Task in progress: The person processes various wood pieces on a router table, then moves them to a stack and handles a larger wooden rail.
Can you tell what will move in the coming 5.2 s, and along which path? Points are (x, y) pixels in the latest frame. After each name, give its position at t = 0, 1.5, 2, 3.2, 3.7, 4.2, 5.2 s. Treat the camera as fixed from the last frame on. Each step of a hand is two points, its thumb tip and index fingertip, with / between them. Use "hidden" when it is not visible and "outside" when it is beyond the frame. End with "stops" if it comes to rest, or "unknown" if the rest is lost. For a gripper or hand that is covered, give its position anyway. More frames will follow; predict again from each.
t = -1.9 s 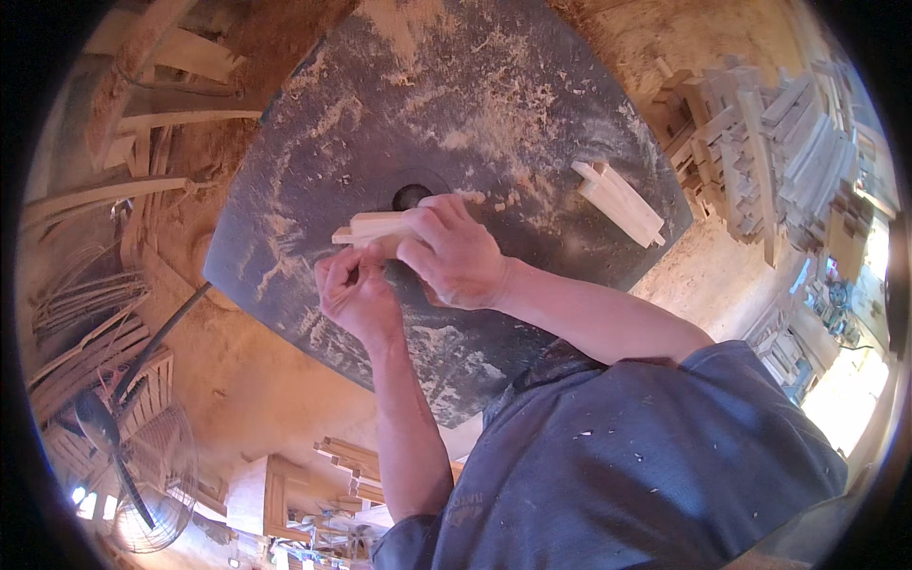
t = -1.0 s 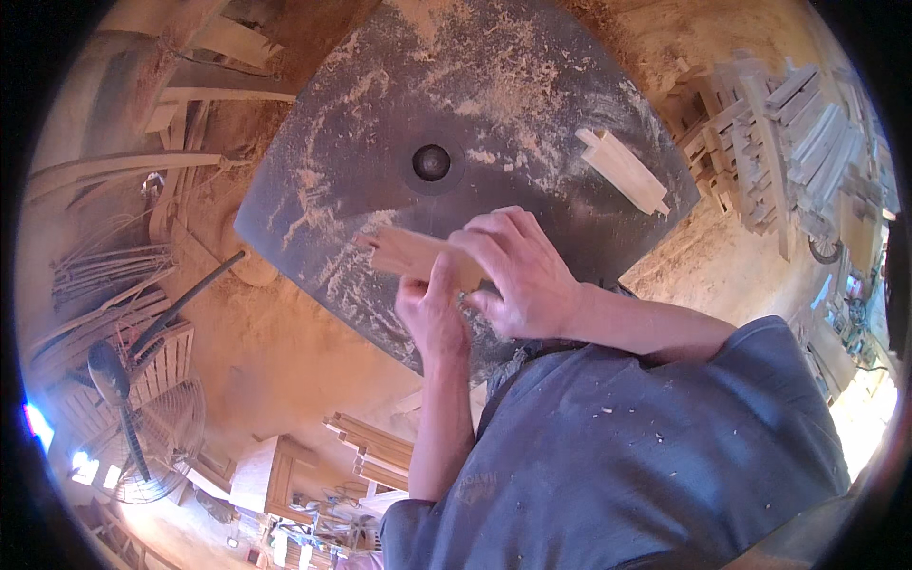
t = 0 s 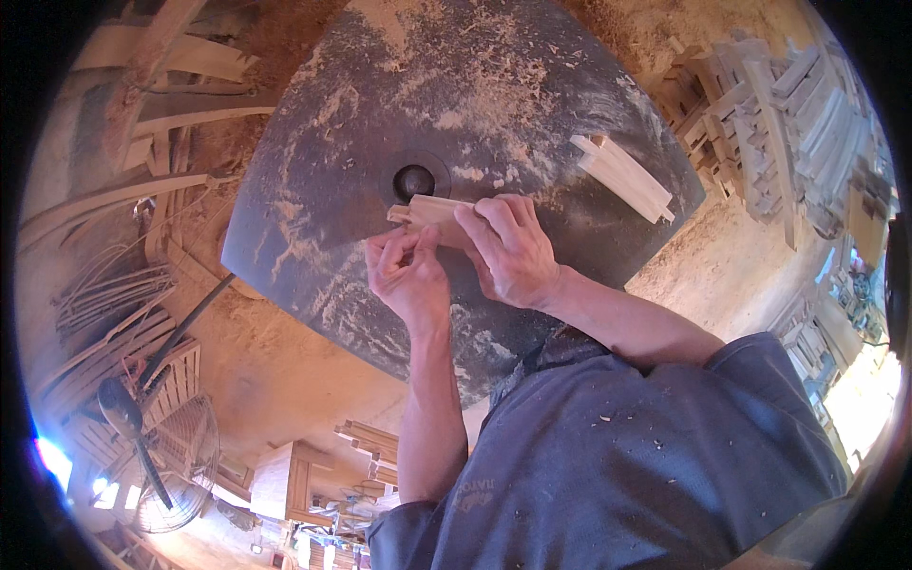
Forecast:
short wooden piece with tenons: (449, 219) (530, 237) (623, 211) (645, 217) stops
short wooden piece with tenons: (624, 178) (624, 178) (624, 178) (450, 218) (435, 214) (376, 215) (443, 257)
left hand: (433, 232)/(426, 238) (525, 263)/(519, 254) (612, 248)/(590, 214) (423, 233)/(418, 238) (409, 229)/(405, 233) (349, 240)/(349, 245) (464, 266)/(454, 249)
right hand: (479, 250)/(461, 210) (557, 273)/(559, 236) (645, 191)/(676, 134) (463, 251)/(460, 231) (455, 254)/(452, 233) (385, 256)/(384, 239) (489, 277)/(473, 238)

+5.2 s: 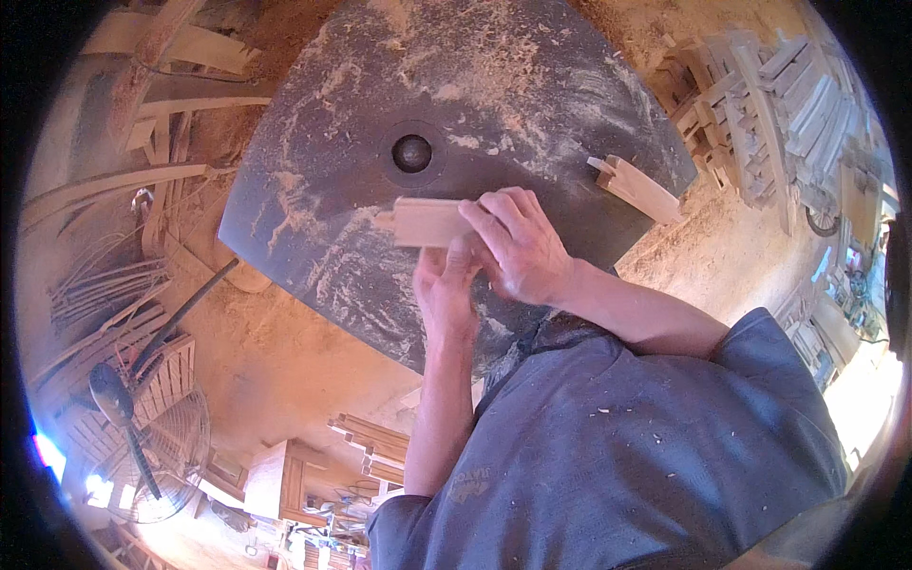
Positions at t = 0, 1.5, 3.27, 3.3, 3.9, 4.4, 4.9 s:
short wooden piece with tenons: (640, 191) (640, 191) (619, 216) (628, 213) (844, 291) (863, 180) hidden
short wooden piece with tenons: (439, 224) (426, 145) (631, 350) (650, 353) (834, 311) (875, 235) hidden
bundle of short tenoned wooden pieces: hidden hidden (860, 202) (860, 202) (860, 202) (860, 202) (857, 184)
left hand: (460, 234)/(450, 221) (421, 202)/(414, 202) (525, 281)/(543, 266) (551, 275)/(568, 269) (824, 255)/(814, 237) (870, 209)/(858, 182) (870, 198)/(853, 169)
right hand: (484, 246)/(469, 204) (454, 220)/(446, 191) (594, 206)/(597, 183) (600, 204)/(605, 181) (855, 287)/(863, 269) (868, 182)/(868, 163) (871, 170)/(850, 145)

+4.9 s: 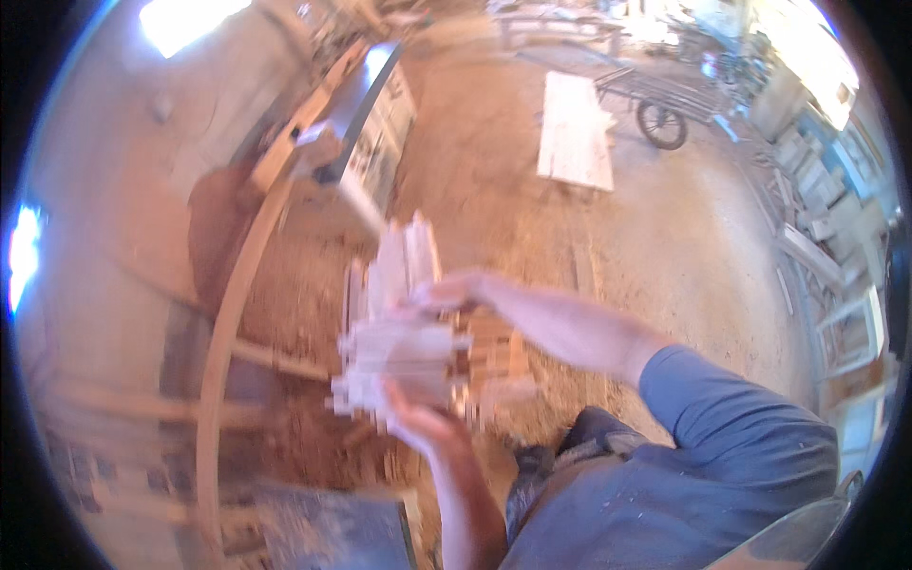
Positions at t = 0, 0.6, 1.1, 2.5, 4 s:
bundle of short tenoned wooden pieces: (402, 356) (421, 365) (508, 256) (493, 119) (330, 137)
left hand: (379, 380)/(390, 358) (402, 379)/(386, 368) (496, 272)/(481, 264) (483, 106)/(481, 115) (319, 133)/(325, 137)
right hand: (390, 307)/(388, 321) (411, 344)/(382, 344) (528, 208)/(482, 227) (505, 101)/(493, 116) (329, 124)/(324, 138)

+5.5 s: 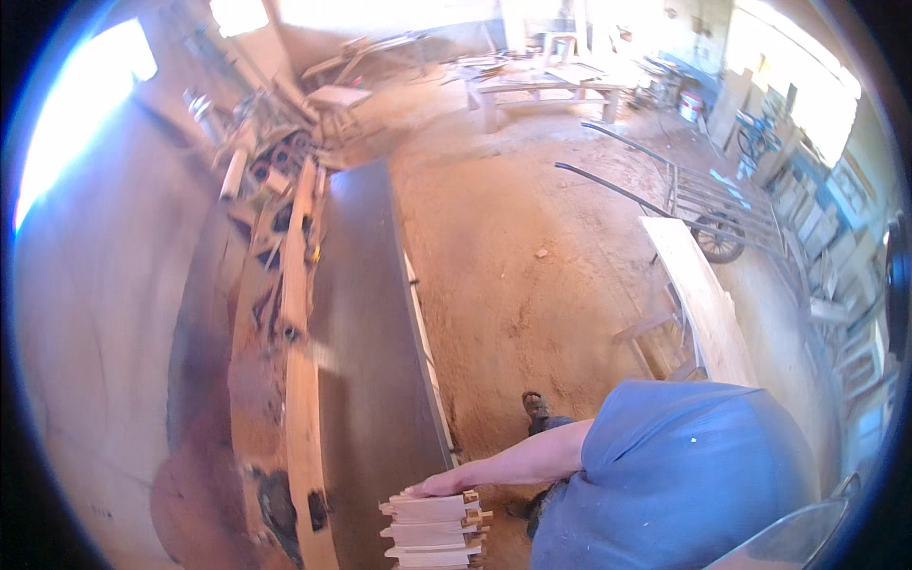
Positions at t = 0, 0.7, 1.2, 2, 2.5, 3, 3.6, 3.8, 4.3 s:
bundle of short tenoned wooden pieces: (435, 530) (391, 347) (374, 274) (412, 157) (461, 106) (496, 82) (514, 65) stops
left hand: (396, 485)/(393, 478) (365, 297)/(368, 303) (343, 259)/(354, 257) (378, 160)/(391, 160) (432, 100)/(442, 102) (472, 78)/(478, 81) (494, 60)/(498, 64) (500, 56)/(504, 60) (494, 52)/(499, 57)
right hand: (381, 474)/(382, 485) (373, 314)/(375, 333) (368, 244)/(373, 264) (424, 138)/(413, 143) (478, 97)/(467, 101) (514, 72)/(504, 76) (528, 62)/(521, 65) (531, 57)/(524, 59) (523, 55)/(517, 58)

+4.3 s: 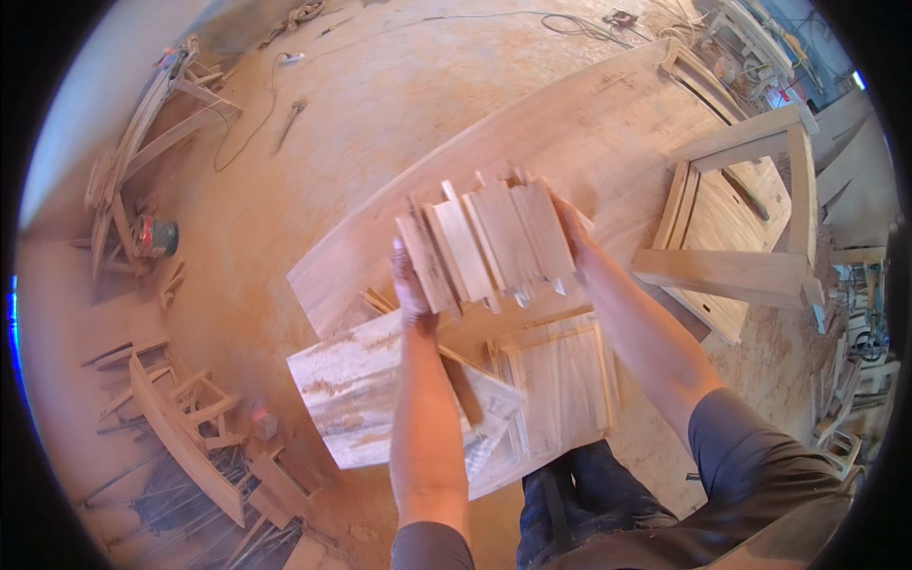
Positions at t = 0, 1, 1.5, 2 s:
bundle of short tenoned wooden pieces: (486, 244) (440, 230) (494, 215) hidden
left hand: (391, 243)/(417, 224) (414, 240)/(383, 242) (579, 493)/(574, 478) unknown
right hand: (540, 180)/(505, 192) (453, 209)/(478, 191) (613, 399)/(624, 371) (647, 532)/(653, 523)

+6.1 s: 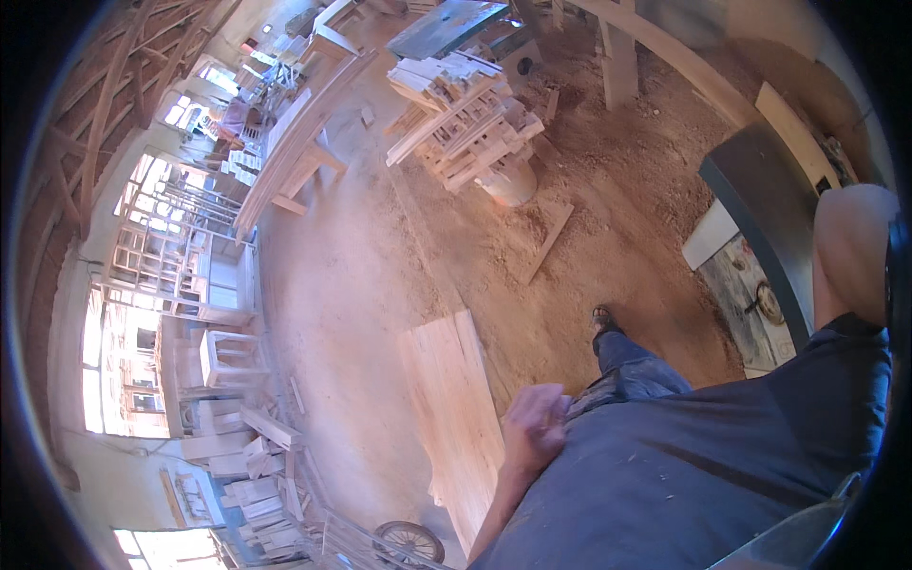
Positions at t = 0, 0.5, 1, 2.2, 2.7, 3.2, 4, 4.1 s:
long wooden rail with mortise slot: (425, 88) (425, 88) (425, 88) (371, 67) (356, 90) (338, 94) (361, 66) (366, 65)
left hand: (568, 397)/(567, 389) (522, 347)/(518, 342) (477, 347)/(479, 352) (345, 203)/(352, 208) (321, 185)/(326, 188) (305, 131)/(313, 125) (364, 69)/(369, 70) (368, 68)/(373, 69)

